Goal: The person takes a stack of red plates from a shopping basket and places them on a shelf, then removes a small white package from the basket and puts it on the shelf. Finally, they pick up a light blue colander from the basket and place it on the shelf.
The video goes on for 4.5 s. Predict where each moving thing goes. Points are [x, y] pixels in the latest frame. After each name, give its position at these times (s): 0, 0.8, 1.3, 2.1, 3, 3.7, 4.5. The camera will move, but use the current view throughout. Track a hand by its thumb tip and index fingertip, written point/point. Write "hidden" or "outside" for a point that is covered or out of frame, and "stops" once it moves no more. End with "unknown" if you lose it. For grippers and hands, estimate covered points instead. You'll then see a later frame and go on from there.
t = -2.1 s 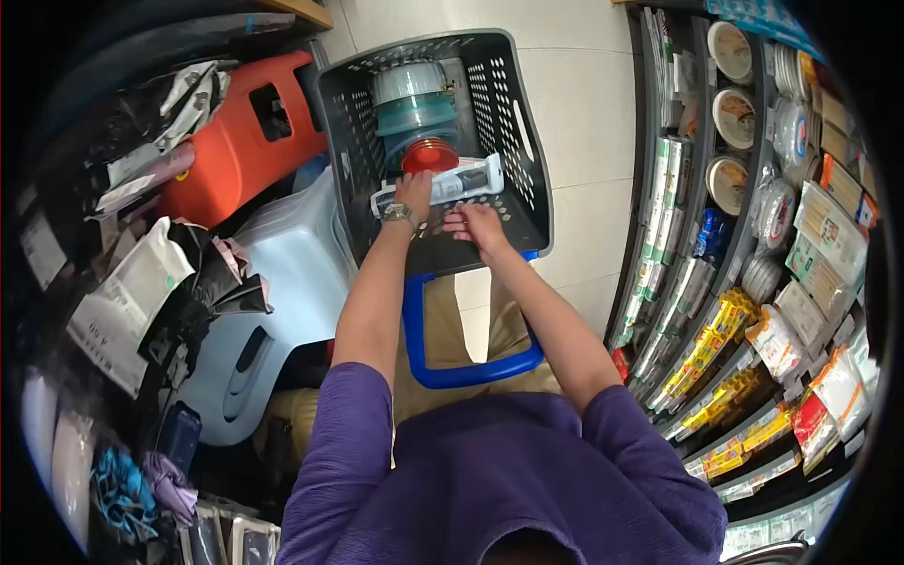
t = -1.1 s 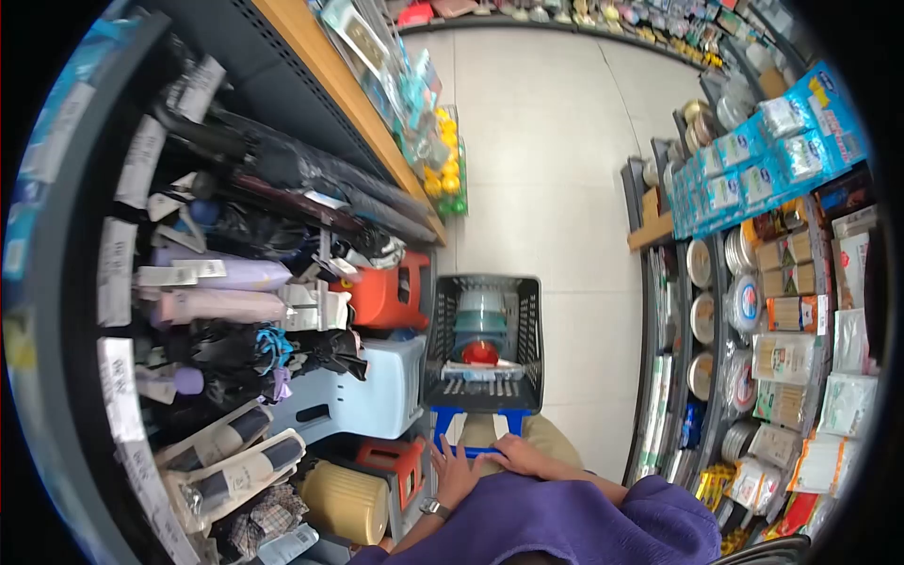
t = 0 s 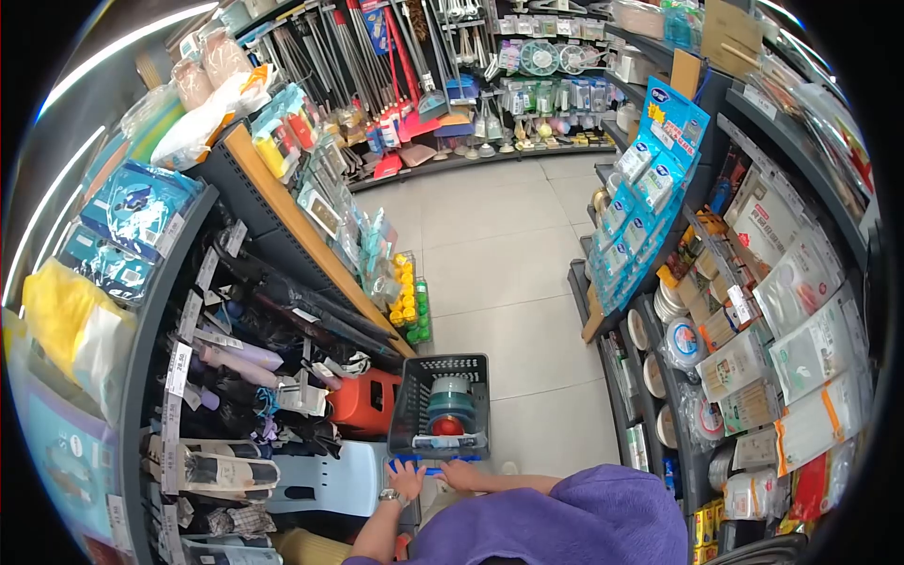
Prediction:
black shopping basket with blue handle: [444, 407] [437, 385] [433, 384] [436, 375] [440, 376] stops
left hand: [424, 468]/[409, 461] [420, 438]/[408, 429] [418, 434]/[406, 425] [419, 428]/[404, 416] [421, 426]/[404, 415] [429, 432]/[403, 419] [429, 436]/[404, 422]
right hand: [433, 478]/[445, 470] [425, 445]/[439, 440] stops

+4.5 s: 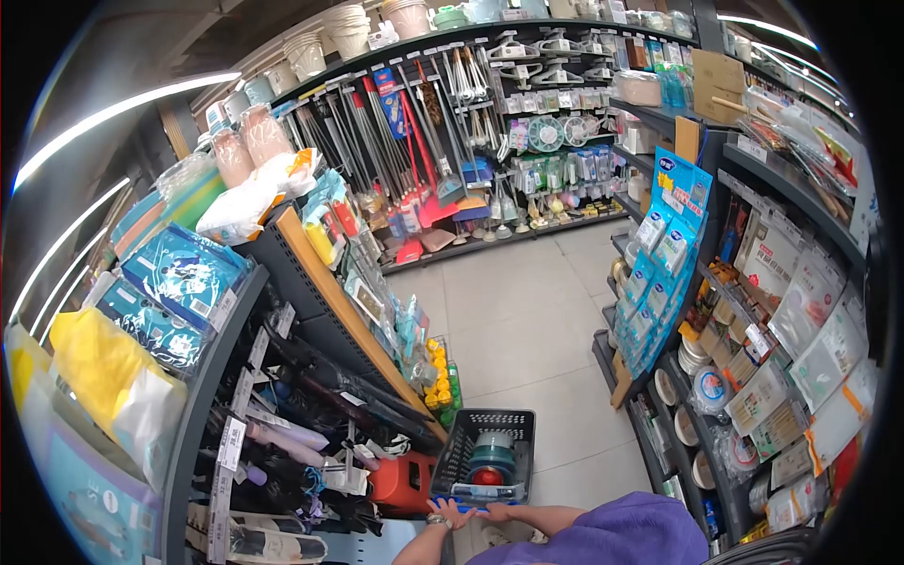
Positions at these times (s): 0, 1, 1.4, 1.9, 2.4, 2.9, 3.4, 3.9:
black shopping basket with blue handle: [486, 456] [476, 455] [479, 455] [477, 454] [475, 454] [478, 460] [481, 472] [484, 491]
left hand: [477, 510]/[449, 498] [477, 505]/[451, 492] [477, 505]/[452, 491] [475, 505]/[450, 489] [474, 504]/[451, 491] [479, 510]/[457, 499] [489, 526]/[464, 521] [493, 546]/[466, 540]
right hand: [471, 515]/[486, 509] [466, 512]/[478, 500] [469, 509]/[486, 502] [475, 509]/[491, 501] [474, 507]/[490, 500] [475, 513]/[492, 505] [490, 527]/[503, 517] [493, 548]/[505, 539]

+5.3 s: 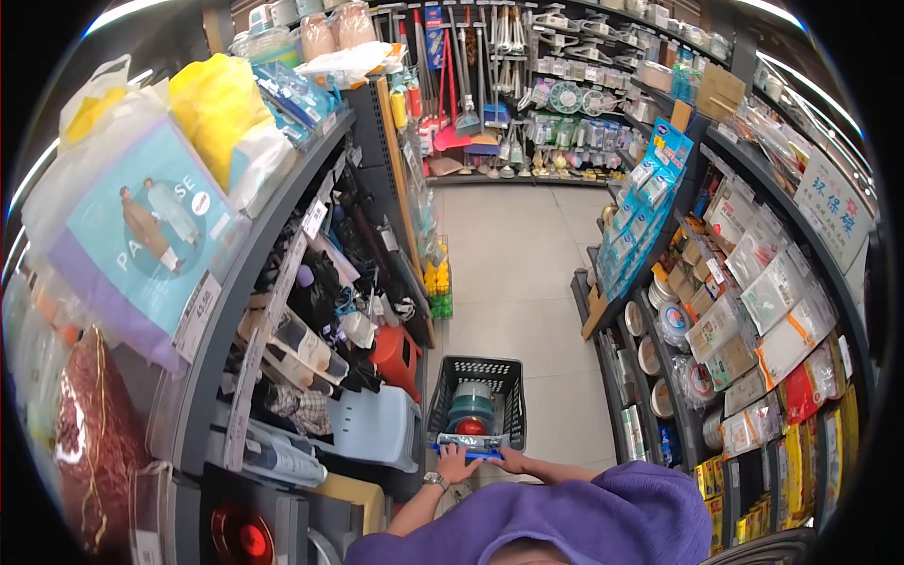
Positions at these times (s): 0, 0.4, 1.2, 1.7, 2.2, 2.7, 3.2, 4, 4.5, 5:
black shopping basket with blue handle: [477, 404] [474, 414] [473, 436] [478, 450] [478, 479] [478, 484] stops
red plate with gold rim: [470, 427] [470, 427] [470, 427] [470, 427] [470, 427] [470, 427] [470, 427] [470, 427] [476, 482] [475, 482]
left hand: [481, 461]/[464, 450] [489, 473]/[467, 467] [497, 495]/[473, 493] [489, 522]/[472, 514] [484, 558]/[469, 548] [480, 555]/[469, 553] [485, 556]/[475, 559] [455, 513]/[452, 514] [460, 494]/[456, 494] [462, 493]/[461, 493]
right hand: [486, 460]/[496, 457] [491, 474]/[503, 467] [498, 498]/[502, 490] [497, 519]/[501, 513] [498, 557]/[504, 547] [511, 537]/[519, 539] [533, 532]/[539, 535] [497, 511]/[500, 513] [491, 498]/[491, 501] [487, 495]/[488, 496]

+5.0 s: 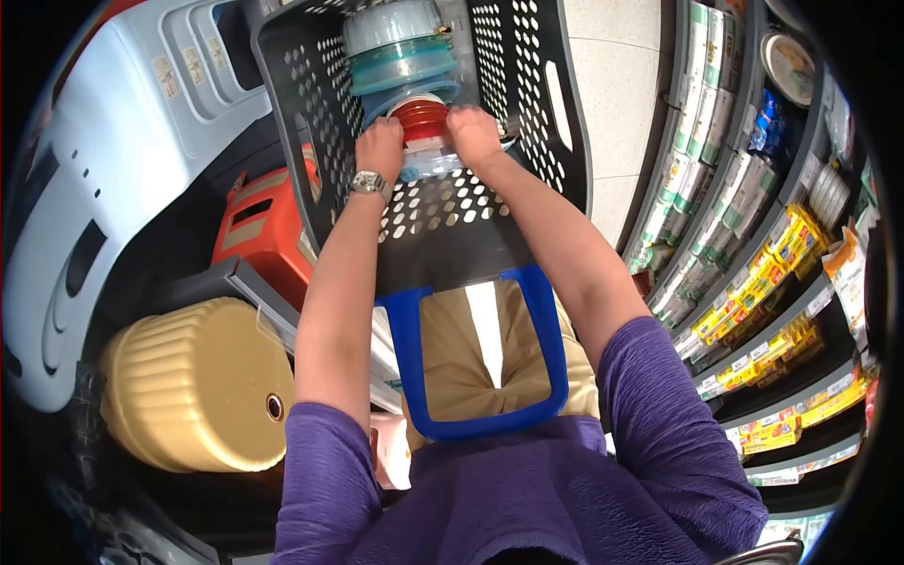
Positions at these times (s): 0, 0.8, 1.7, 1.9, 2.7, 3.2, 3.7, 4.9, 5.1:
red plate with gold rim: [422, 121] [523, 376] hidden hidden outside stops
left hand: [394, 133]/[392, 132] [425, 267]/[400, 269] outside outside outside [492, 526]/[480, 510] [388, 247]/[383, 247] [392, 126]/[392, 126] [385, 133]/[382, 128]
right hand: [455, 123]/[455, 121] [539, 259]/[554, 253] unknown

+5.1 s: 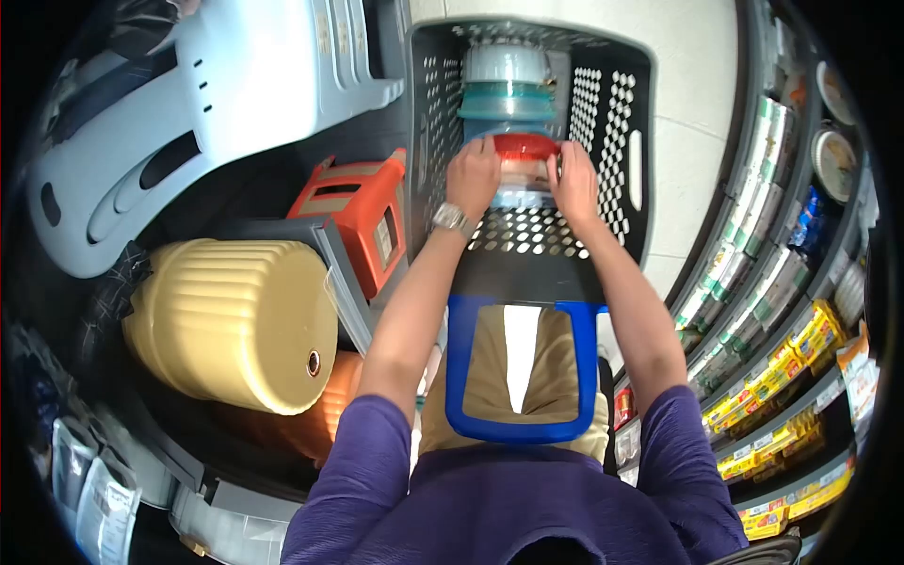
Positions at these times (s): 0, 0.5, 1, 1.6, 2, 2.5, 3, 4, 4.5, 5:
red plate with gold rim: [524, 147] [582, 443] outside hidden outside outside outside outside stops
left hand: [493, 154]/[490, 149] [501, 454]/[492, 449] outside outside outside outside outside outside outside outside
right hand: [555, 155]/[561, 151] [656, 461]/[670, 458] unknown

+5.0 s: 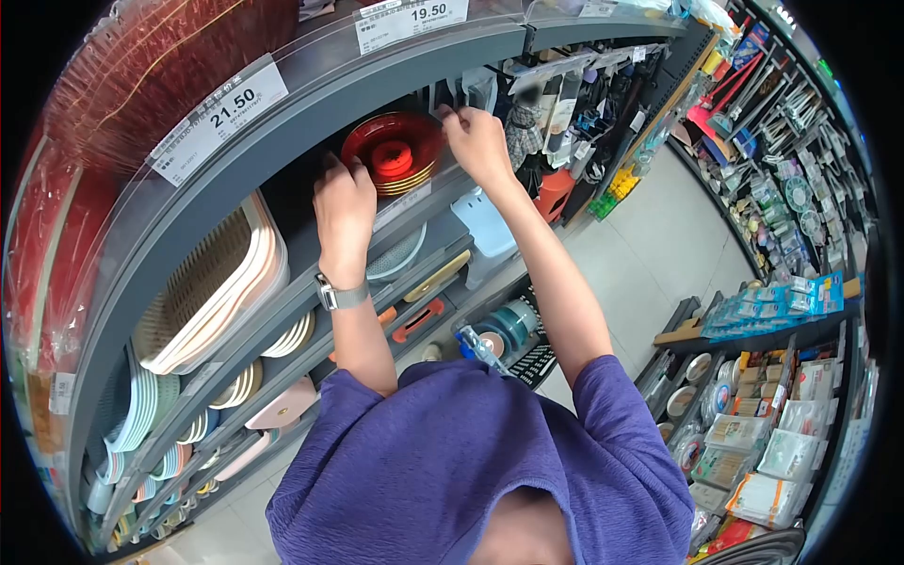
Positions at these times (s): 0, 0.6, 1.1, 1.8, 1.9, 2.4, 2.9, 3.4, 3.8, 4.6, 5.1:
red plate with gold rim: [391, 153] [390, 153] [402, 118] [414, 113] [411, 114] [422, 114] [413, 122] [410, 122] [393, 143] [387, 156] [406, 151]
left hand: [359, 159]/[340, 157] [366, 167]/[346, 170] [328, 145]/[325, 142] [327, 152]/[323, 148] [329, 143]/[327, 137] [364, 180]/[334, 168] [320, 150]/[320, 142] [334, 145]/[323, 136] [331, 162]/[333, 157] [357, 178]/[341, 172] [435, 232]/[437, 229]
right hand: [445, 111]/[451, 125] [434, 124]/[444, 132] [451, 110]/[451, 111] [464, 107]/[467, 108] [462, 107]/[464, 109] [473, 106]/[474, 108] [467, 108]/[466, 112] [465, 109]/[465, 115] [443, 121]/[445, 123] [431, 131]/[432, 130] [503, 232]/[507, 229]

